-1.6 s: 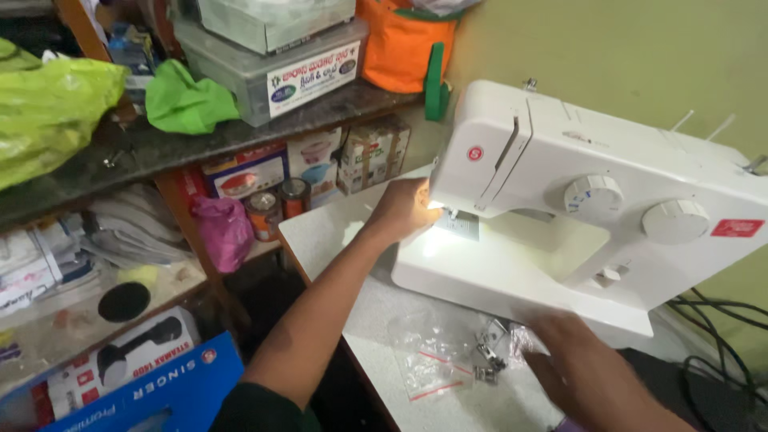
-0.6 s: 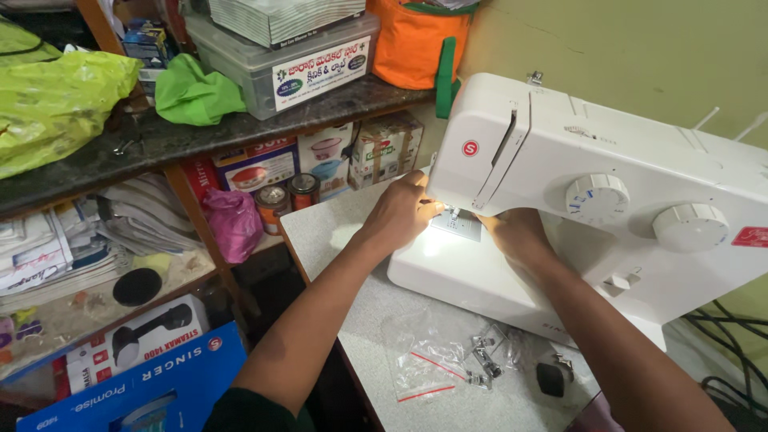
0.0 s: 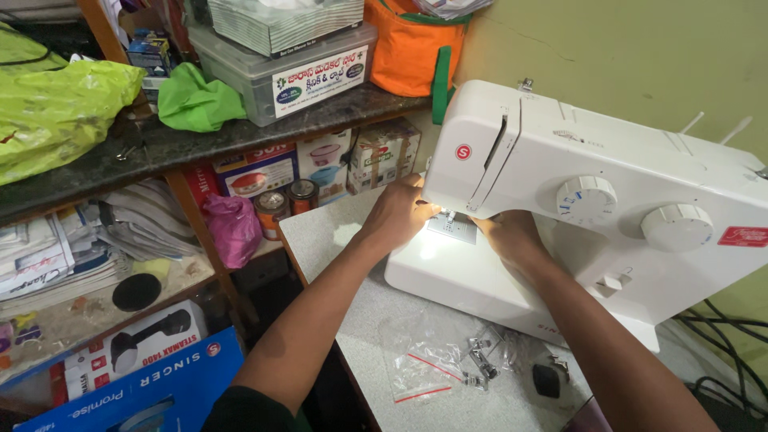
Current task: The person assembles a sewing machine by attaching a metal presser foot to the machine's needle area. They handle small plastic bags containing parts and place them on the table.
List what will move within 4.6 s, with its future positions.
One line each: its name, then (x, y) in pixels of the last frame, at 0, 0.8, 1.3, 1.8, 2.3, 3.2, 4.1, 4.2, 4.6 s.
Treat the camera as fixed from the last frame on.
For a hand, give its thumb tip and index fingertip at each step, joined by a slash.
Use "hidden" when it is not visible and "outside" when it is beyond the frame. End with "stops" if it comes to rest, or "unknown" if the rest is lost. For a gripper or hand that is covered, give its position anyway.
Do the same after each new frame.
left hand: (438, 208)/(433, 197) (424, 204)/(433, 187) (433, 206)/(430, 194) (426, 200)/(429, 192) (433, 207)/(428, 196) (432, 205)/(427, 196) (422, 203)/(427, 185) (428, 206)/(429, 188) (432, 204)/(431, 188)
right hand: (467, 214)/(474, 204) (467, 213)/(475, 207) (467, 213)/(477, 212) (467, 214)/(478, 211) (466, 213)/(474, 207) (467, 213)/(476, 210) (464, 215)/(475, 220) (465, 213)/(474, 220) (465, 213)/(473, 213)

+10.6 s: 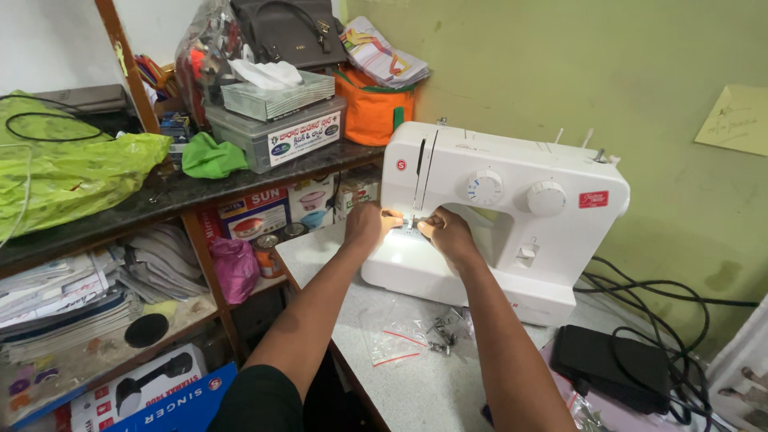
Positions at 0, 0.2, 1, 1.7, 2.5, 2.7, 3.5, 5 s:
white Singer sewing machine: (488, 216) (488, 216) (488, 216) (491, 225) (481, 216) (475, 219) (459, 222) (438, 230)
left hand: (401, 222)/(398, 217) (405, 220)/(400, 215) (372, 219)/(348, 219) (385, 227)/(382, 228) (372, 240)/(383, 245) (367, 247)/(371, 251) (363, 249)/(356, 237) (372, 191)/(336, 176)
right hand: (420, 227)/(426, 227) (420, 226)/(426, 227) (492, 221)/(520, 205) (595, 247)/(580, 235) (577, 188)/(563, 187) (561, 180)/(552, 189) (523, 174)/(519, 193) (337, 253)/(371, 227)

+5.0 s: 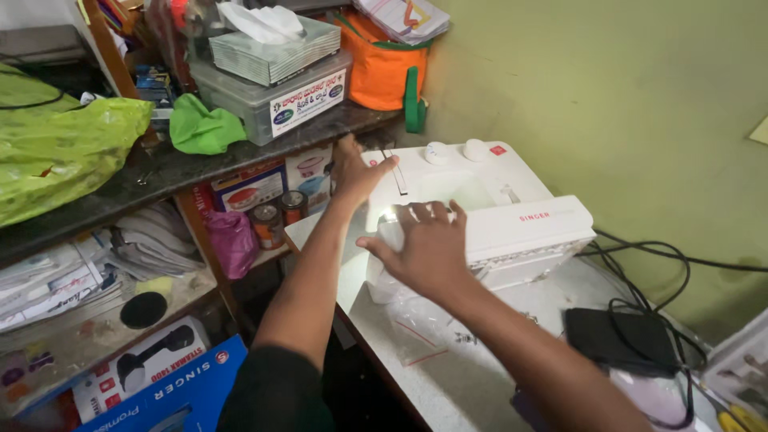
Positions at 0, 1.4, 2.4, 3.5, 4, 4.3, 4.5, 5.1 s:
white Singer sewing machine: (468, 216) (465, 237) stops
left hand: (390, 163)/(350, 143) (400, 225)/(359, 215) (441, 286)/(440, 255) (445, 296)/(446, 284) (430, 287)/(433, 290) (434, 296)/(435, 288) (430, 298)/(441, 295) (441, 304)/(440, 304)
right hand: (366, 244)/(401, 215) (489, 291)/(481, 290) (445, 271)/(451, 261) (472, 252)/(463, 255) (457, 263)/(451, 261) (464, 257)/(461, 253) (460, 282)/(452, 269) (465, 258)/(470, 251)

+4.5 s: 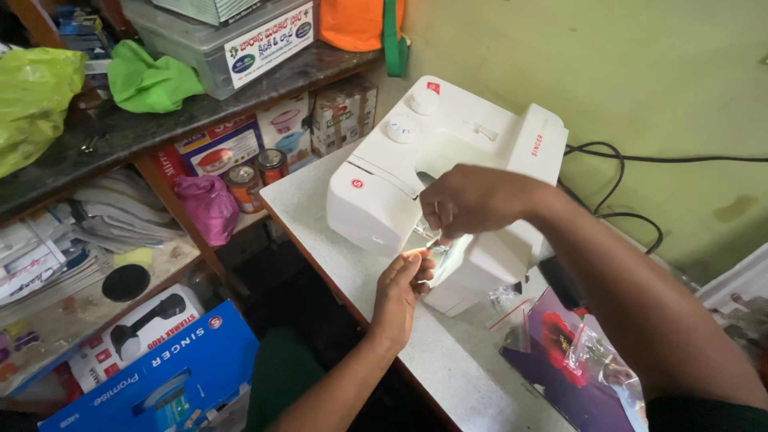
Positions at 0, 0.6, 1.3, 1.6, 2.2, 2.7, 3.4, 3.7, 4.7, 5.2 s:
small metal presser foot: (428, 251) (422, 259) (330, 172) (343, 155) (355, 195) (457, 285) (460, 292) (464, 282) (462, 283) (453, 282)
left hand: (416, 258)/(429, 255) (429, 265)/(428, 264) (327, 184)/(319, 169) (341, 157)/(345, 160) (351, 197)/(348, 191) (449, 287)/(453, 290) (456, 288)/(458, 284) (456, 280)/(462, 273) (457, 284)/(461, 275) (462, 283)/(466, 283)
right hand: (446, 242)/(438, 227) (451, 214)/(457, 205) (455, 257)/(480, 222) (468, 257)/(476, 239) (497, 256)/(497, 235) (468, 304)/(478, 287) (471, 301)/(479, 295) (474, 308)/(473, 286) (476, 329)/(467, 308) (505, 262)/(546, 213)

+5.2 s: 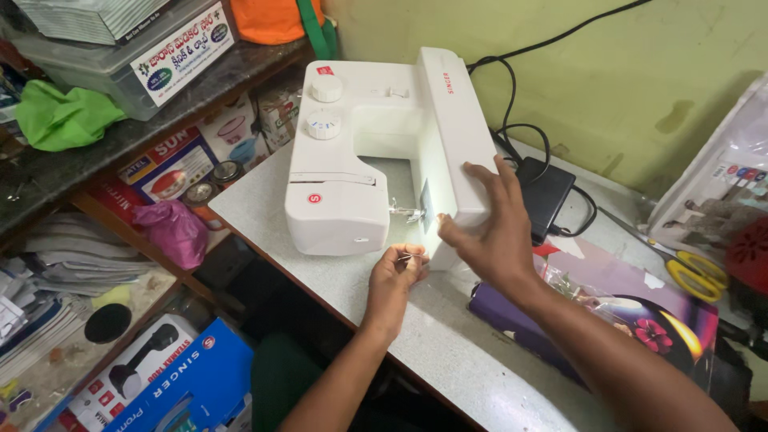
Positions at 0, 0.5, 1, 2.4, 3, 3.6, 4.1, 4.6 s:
small metal presser foot: (408, 257) (424, 239) (419, 227) (422, 225) (421, 227) (423, 226) stops
left hand: (417, 256)/(421, 256) (426, 245)/(430, 242) (421, 236)/(428, 234) (424, 235)/(420, 228) (419, 234)/(422, 239) (424, 272)/(424, 269) (427, 234)/(434, 239) (420, 227)/(430, 227)
right hand: (443, 225)/(473, 168) (442, 173)/(445, 162) (409, 172)/(400, 170) (405, 164)/(401, 166) (406, 162)/(402, 164) (409, 164)/(402, 165) (416, 163)/(407, 166) (415, 161)/(406, 166)

